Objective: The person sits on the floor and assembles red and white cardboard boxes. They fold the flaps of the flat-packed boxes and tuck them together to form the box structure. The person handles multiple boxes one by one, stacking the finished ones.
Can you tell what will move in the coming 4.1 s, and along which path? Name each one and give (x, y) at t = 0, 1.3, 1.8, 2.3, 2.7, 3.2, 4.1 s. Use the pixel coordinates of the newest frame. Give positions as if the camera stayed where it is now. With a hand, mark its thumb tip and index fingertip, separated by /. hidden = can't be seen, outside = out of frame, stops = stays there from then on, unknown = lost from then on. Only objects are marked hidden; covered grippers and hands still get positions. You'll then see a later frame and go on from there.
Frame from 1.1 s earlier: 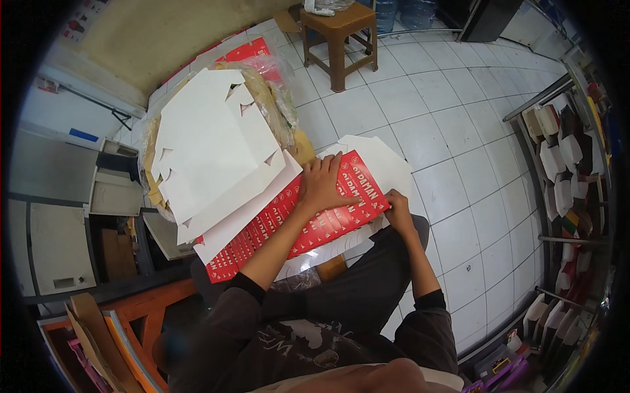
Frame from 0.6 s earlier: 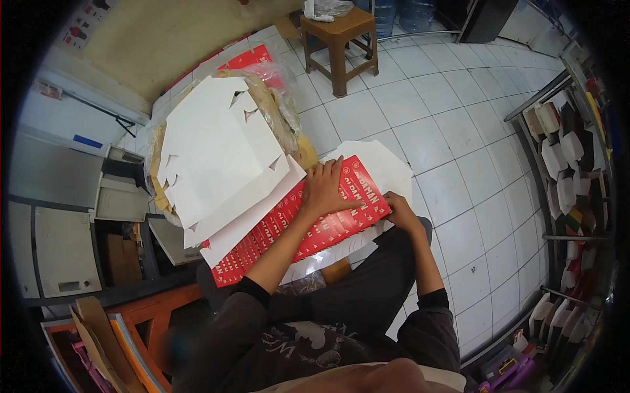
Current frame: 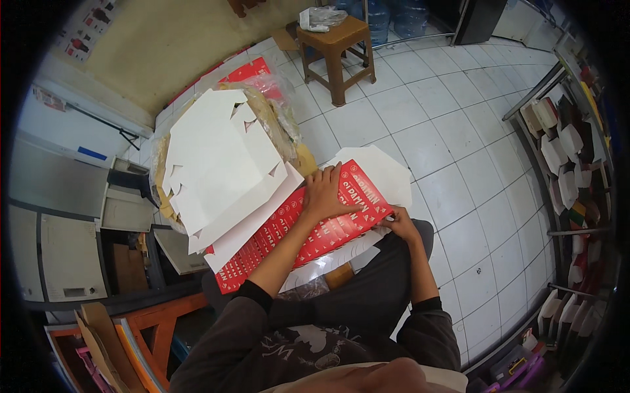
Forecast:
flat white and red cardboard box blank: (222, 162) (222, 162) (222, 162) (222, 162) (222, 162) (222, 162) (209, 185)
left hand: (358, 209)/(337, 162) (354, 210)/(337, 164) (355, 209)/(336, 163) (358, 206)/(337, 162) (233, 332)/(332, 344) (159, 281)/(174, 270) (189, 256)/(198, 233)
right hand: (377, 222)/(374, 212) (378, 215)/(375, 210) (371, 219)/(368, 211) (379, 222)/(372, 212) (382, 195)/(380, 189) (356, 162)/(363, 145) (241, 282)/(221, 283)

